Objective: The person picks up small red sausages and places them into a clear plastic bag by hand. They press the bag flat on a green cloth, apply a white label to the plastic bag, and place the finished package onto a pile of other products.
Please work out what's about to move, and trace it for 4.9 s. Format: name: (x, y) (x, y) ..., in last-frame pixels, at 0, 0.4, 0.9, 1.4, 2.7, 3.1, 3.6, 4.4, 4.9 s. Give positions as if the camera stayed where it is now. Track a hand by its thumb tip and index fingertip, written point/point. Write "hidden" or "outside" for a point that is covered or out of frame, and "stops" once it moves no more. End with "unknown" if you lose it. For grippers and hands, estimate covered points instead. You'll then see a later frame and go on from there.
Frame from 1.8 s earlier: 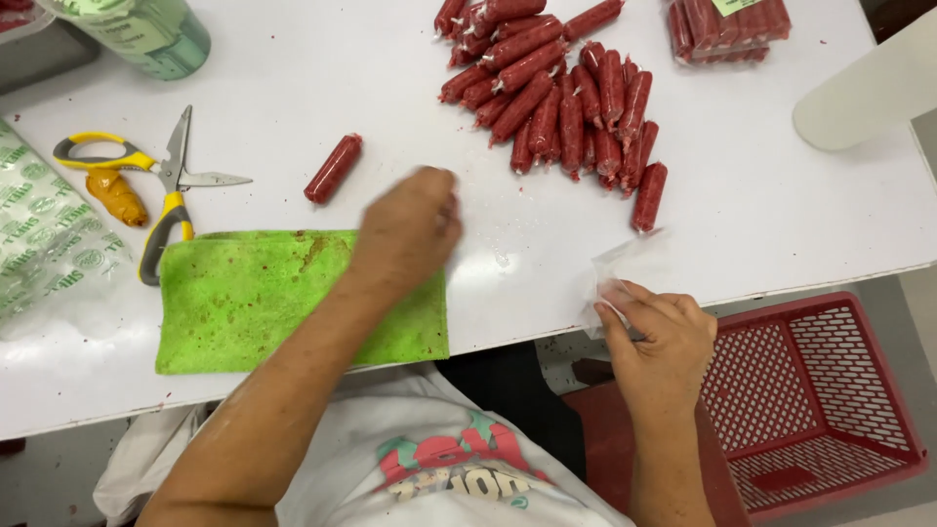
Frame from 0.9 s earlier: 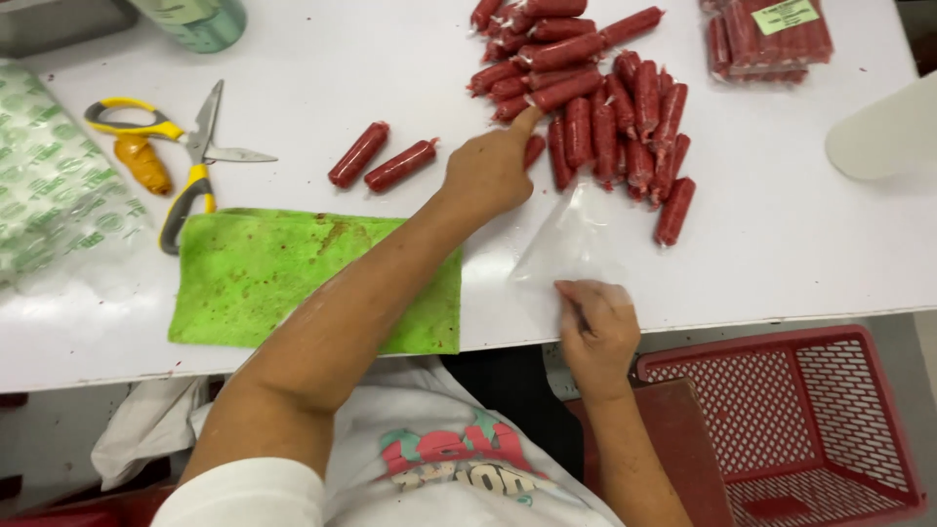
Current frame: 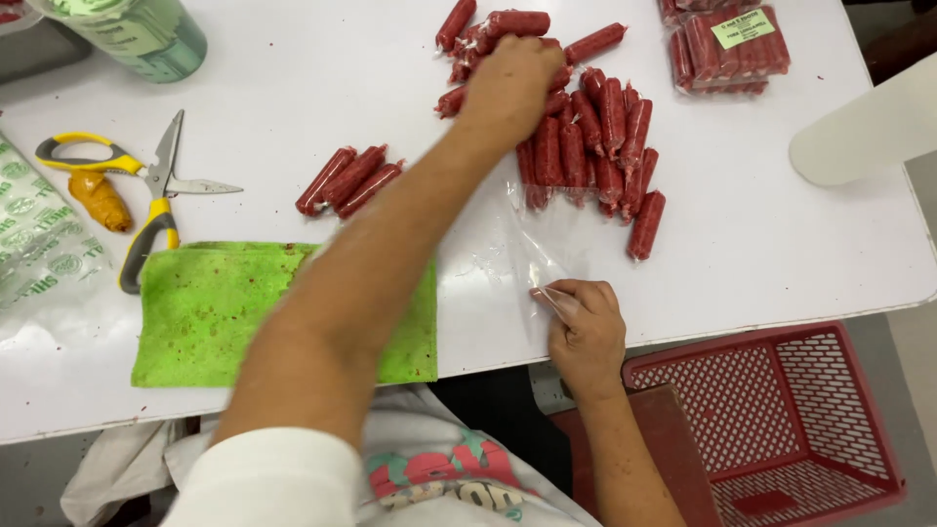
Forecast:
clear plastic bag: (549, 246) (531, 256) (582, 292) (344, 284) (402, 294) (360, 272) (298, 310) (287, 305) (290, 299)
bunch of small red sausages: (350, 180) (350, 180) (333, 182) (252, 193) (347, 352) (348, 310) (327, 305) (322, 295) (318, 287)
left hand: (535, 86)/(552, 78) (463, 131)/(482, 111) (357, 209)/(354, 159) (279, 229)/(259, 149) (359, 390)/(347, 326) (343, 348)/(324, 313) (319, 362)/(301, 260) (311, 337)/(321, 298) (299, 294)/(295, 275)
right hand: (569, 314)/(537, 288) (566, 310)/(533, 290) (626, 355)/(617, 282) (373, 330)/(360, 331) (387, 363)/(368, 295) (331, 371)/(265, 328) (273, 406)/(217, 359) (361, 290)/(357, 266) (337, 301)/(319, 279)

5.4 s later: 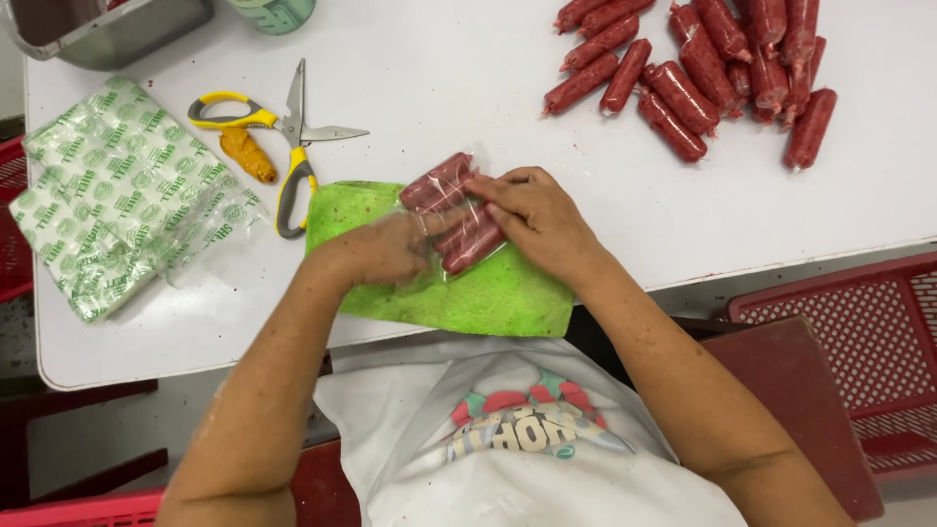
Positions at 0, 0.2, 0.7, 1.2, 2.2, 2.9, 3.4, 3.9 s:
clear plastic bag: (436, 222) (439, 227) (427, 234) (421, 239) (462, 209) (480, 195) (475, 227) (472, 232)
bunch of small red sausages: (454, 214) (454, 218) (459, 214) (455, 218) (474, 198) (492, 169) (480, 204) (475, 201)
small red sausage: (580, 83) (580, 83) (590, 107) (351, 299) (458, 204) (478, 182) (459, 213) (458, 214)
left hand: (420, 264)/(455, 234) (416, 269)/(459, 228) (275, 297)/(269, 253) (332, 317)/(333, 289) (450, 238)/(447, 238) (460, 267)/(429, 207) (456, 307)/(448, 313) (453, 281)/(445, 261)
right hand: (491, 207)/(466, 182) (484, 212)/(461, 190) (579, 114)/(558, 109) (454, 258)/(447, 166) (473, 140)/(436, 119) (470, 259)/(438, 218) (439, 263)/(430, 237) (505, 287)/(510, 280)

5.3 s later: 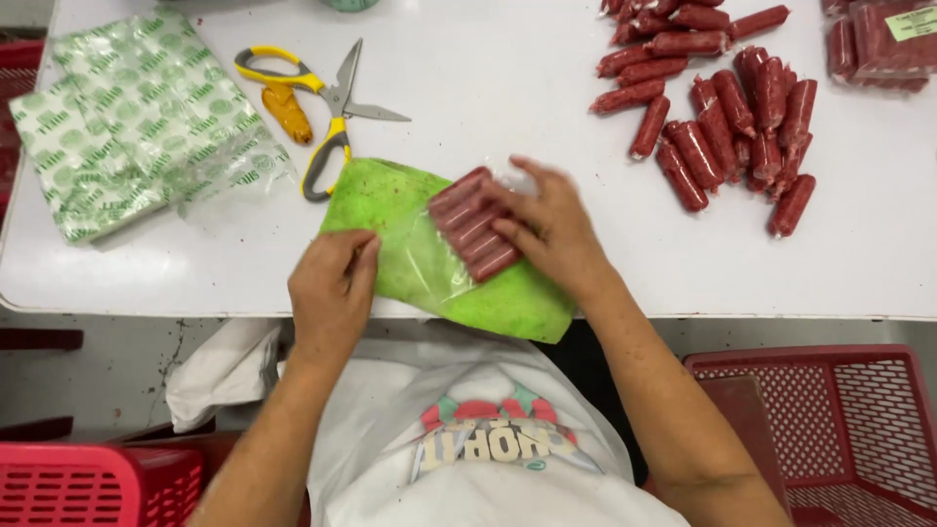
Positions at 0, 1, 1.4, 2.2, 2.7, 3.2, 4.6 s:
clear plastic bag: (461, 234) (467, 198) (477, 178) (498, 222) (499, 221) (502, 225) (507, 236)
bunch of small red sausages: (476, 224) (486, 186) (485, 174) (527, 225) (528, 221) (530, 224) (537, 240)
small red sausage: (476, 224) (486, 186) (485, 174) (523, 222) (525, 221) (527, 225) (537, 240)
pale printed label: hidden hidden hidden hidden outside hidden (528, 235)
left hand: (373, 243)/(371, 231) (410, 210)/(354, 169) (455, 152)/(415, 71) (325, 15)/outside outside (326, 12)/(333, 11) (461, 270)/(452, 259)
right hand: (496, 228)/(485, 198) (517, 144)/(512, 95) (531, 131)/(541, 86) (512, 273)/(530, 191) (538, 233)/(545, 191) (509, 270)/(536, 181) (467, 183)/(461, 176)

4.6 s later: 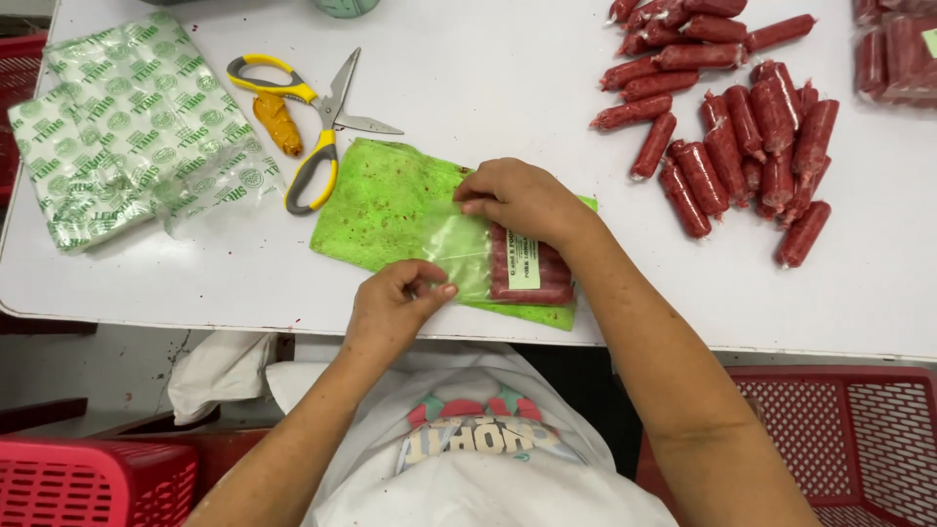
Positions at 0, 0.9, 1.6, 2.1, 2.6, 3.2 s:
clear plastic bag: (501, 261) (559, 264) (543, 285) (532, 272) (671, 200) outside
bunch of small red sausages: (531, 266) (564, 265) (549, 300) (532, 272) (671, 200) outside
small red sausage: (531, 266) hidden hidden hidden (671, 200) outside
pale printed label: (523, 261) hidden hidden hidden (659, 207) outside
left hand: (452, 294)/(444, 281) (526, 272)/(532, 255) (528, 307)/(526, 263) (522, 296)/(534, 252) (493, 274)/(474, 197) (457, 295)/(450, 247)
right hand: (462, 206)/(457, 196) (567, 283)/(587, 226) (569, 264)/(594, 179) (545, 292)/(590, 211) (718, 189)/(843, 118) outside

